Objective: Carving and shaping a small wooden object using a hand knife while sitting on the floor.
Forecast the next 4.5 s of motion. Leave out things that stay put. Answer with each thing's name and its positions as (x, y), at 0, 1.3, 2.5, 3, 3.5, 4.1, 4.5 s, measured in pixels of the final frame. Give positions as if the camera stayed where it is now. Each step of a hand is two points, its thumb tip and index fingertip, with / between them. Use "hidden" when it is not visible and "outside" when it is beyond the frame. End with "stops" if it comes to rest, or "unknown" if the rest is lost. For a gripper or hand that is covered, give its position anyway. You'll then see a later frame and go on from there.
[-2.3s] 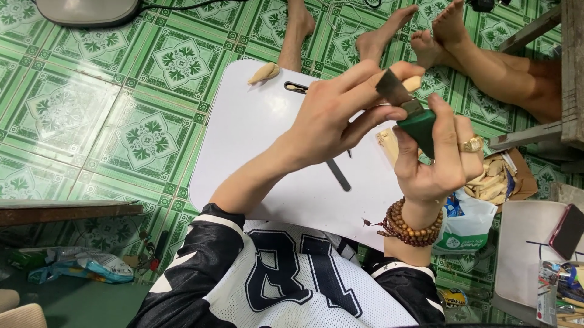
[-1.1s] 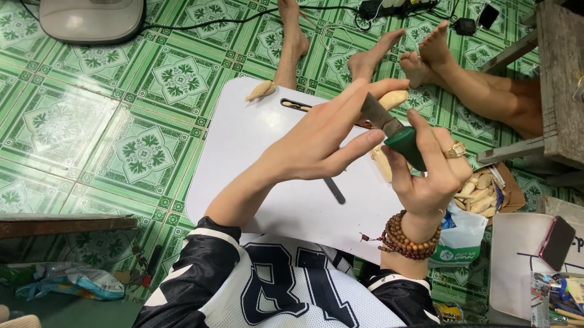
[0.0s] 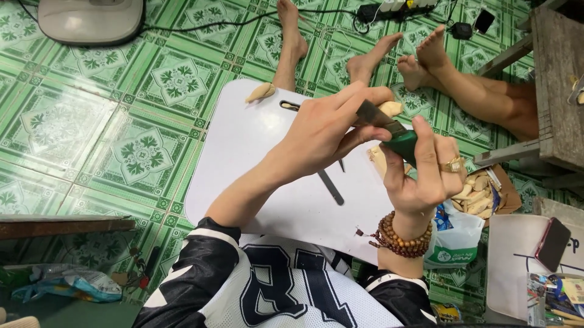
green-handled carving knife: (398, 135) (459, 103) (451, 90) (408, 103) (402, 114) (390, 131) (415, 121)
small tapered wooden piece: (386, 110) (364, 113) (287, 40) (318, 56) (368, 83) (378, 106) (359, 103)
left hand: (388, 136)/(390, 94) (371, 127)/(377, 100) (309, 73)/(287, 44) (336, 87)/(333, 96) (360, 98)/(383, 69) (378, 136)/(385, 99) (369, 121)/(376, 86)
right hand: (387, 135)/(414, 114) (445, 115)/(447, 93) (430, 107)/(453, 109) (387, 109)/(395, 112) (384, 130)/(401, 101) (375, 133)/(403, 107) (395, 129)/(416, 106)

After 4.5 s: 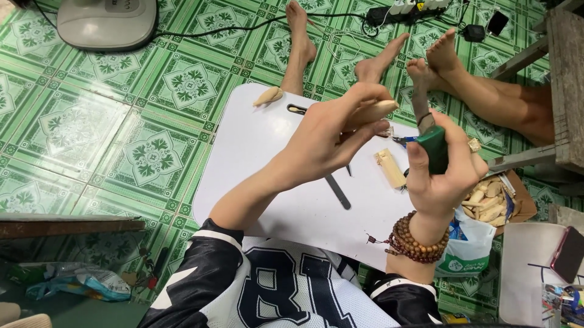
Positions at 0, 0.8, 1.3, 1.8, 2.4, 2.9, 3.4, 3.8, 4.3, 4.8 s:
green-handled carving knife: (428, 130) (393, 139) (399, 140) (402, 142) (401, 136) (447, 130) (401, 138) (410, 134) (403, 136) (432, 133)
small tapered wooden piece: (372, 112) (388, 109) (394, 113) (397, 113) (399, 107) (380, 124) (397, 108) (399, 112) (400, 106) (389, 103)
left hand: (382, 130)/(389, 96) (383, 144)/(395, 90) (389, 139)/(400, 97) (392, 146)/(403, 96) (393, 141)/(401, 87) (399, 141)/(402, 110) (394, 143)/(401, 84) (398, 140)/(402, 104) (397, 141)/(405, 88) (402, 147)/(403, 79)
right hand: (408, 139)/(429, 115) (377, 146)/(400, 123) (385, 143)/(417, 119) (383, 146)/(413, 121) (385, 142)/(414, 117) (419, 135)/(450, 107) (380, 146)/(408, 119) (389, 138)/(421, 113) (387, 142)/(414, 116) (414, 141)/(443, 111)

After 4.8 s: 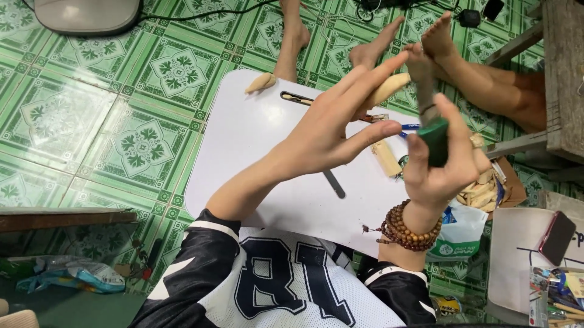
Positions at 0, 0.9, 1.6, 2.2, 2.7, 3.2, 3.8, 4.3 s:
green-handled carving knife: (431, 121) (438, 117) (406, 121) (397, 128) (395, 127) (405, 118) (393, 117) (397, 122)
small tapered wooden piece: (387, 89) (379, 99) (396, 90) (390, 97) (391, 95) (378, 102) (390, 89) (395, 91)
left hand: (399, 136)/(402, 64) (388, 118)/(394, 80) (393, 132)/(398, 74) (391, 133)/(395, 87) (394, 132)/(395, 81) (399, 125)/(387, 94) (393, 124)/(389, 76) (401, 128)/(398, 71)
right hand: (413, 129)/(442, 98) (419, 125)/(443, 96) (389, 128)/(419, 100) (378, 131)/(409, 103) (378, 131)/(407, 104) (387, 122)/(420, 99) (379, 121)/(407, 98) (380, 126)/(410, 101)

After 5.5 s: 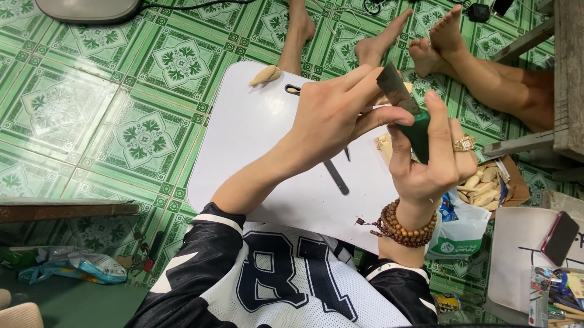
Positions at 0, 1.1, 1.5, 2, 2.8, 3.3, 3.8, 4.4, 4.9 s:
green-handled carving knife: (412, 114) (435, 107) (438, 106) (436, 106) (442, 105) (433, 112) (398, 117) (401, 122) (402, 123)
small tapered wooden piece: (404, 89) (375, 92) (381, 91) (374, 97) (375, 78) (384, 72) (402, 78) (402, 87) (400, 87)
left hand: (409, 119)/(398, 86) (395, 98)/(401, 78) (394, 101)/(411, 72) (392, 106)/(390, 82) (381, 94)/(396, 54) (369, 84)/(399, 54) (382, 119)/(408, 64) (387, 123)/(408, 69) (388, 125)/(402, 69)
right hand: (396, 115)/(430, 92) (415, 113)/(443, 80) (418, 114)/(443, 81) (418, 115)/(443, 82) (418, 118)/(448, 82) (414, 127)/(442, 90) (381, 127)/(411, 93) (386, 124)/(417, 97) (387, 131)/(417, 99)

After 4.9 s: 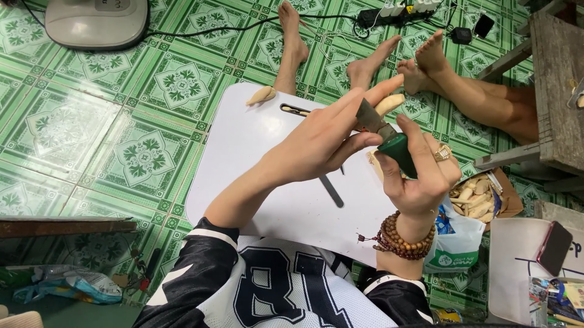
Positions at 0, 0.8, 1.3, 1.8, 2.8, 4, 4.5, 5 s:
green-handled carving knife: (391, 138) (389, 135) (391, 133) (412, 125) (431, 128) (390, 142) (386, 142) (431, 127)
small tapered wooden piece: (387, 105) (388, 106) (381, 106) (367, 123) (360, 111) (381, 114) (381, 108) (371, 123)
left hand: (378, 140)/(388, 89) (387, 136)/(396, 106) (381, 132)/(393, 88) (381, 136)/(390, 107) (351, 89)/(396, 91) (377, 144)/(383, 105) (375, 143)/(386, 94) (383, 141)/(386, 109)
right hand: (377, 145)/(404, 115) (373, 148)/(397, 114) (376, 141)/(406, 112) (392, 127)/(423, 101) (416, 139)/(434, 110) (377, 149)/(406, 122) (371, 151)/(398, 121) (412, 133)/(439, 108)

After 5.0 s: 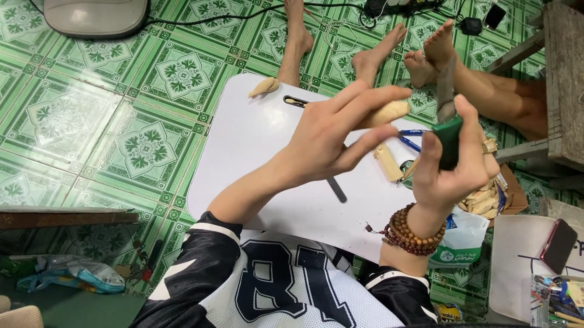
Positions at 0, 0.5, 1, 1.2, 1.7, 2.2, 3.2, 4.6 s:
green-handled carving knife: (446, 119) (424, 127) (399, 130) (408, 129) (435, 125) (423, 122) (463, 113) (399, 135)
small tapered wooden piece: (383, 114) (385, 100) (396, 101) (393, 105) (375, 101) (386, 93) (381, 110) (383, 111)
left hand: (395, 133)/(400, 99) (389, 124)/(401, 86) (394, 136)/(402, 94) (402, 135)/(398, 98) (391, 121)/(395, 79) (375, 112)/(401, 78) (390, 119)/(391, 95) (391, 143)/(397, 104)
right hand: (426, 126)/(455, 99) (407, 139)/(433, 108) (383, 138)/(415, 109) (396, 135)/(428, 109) (418, 135)/(444, 106) (407, 134)/(428, 106) (436, 122)/(477, 97) (386, 142)/(413, 109)

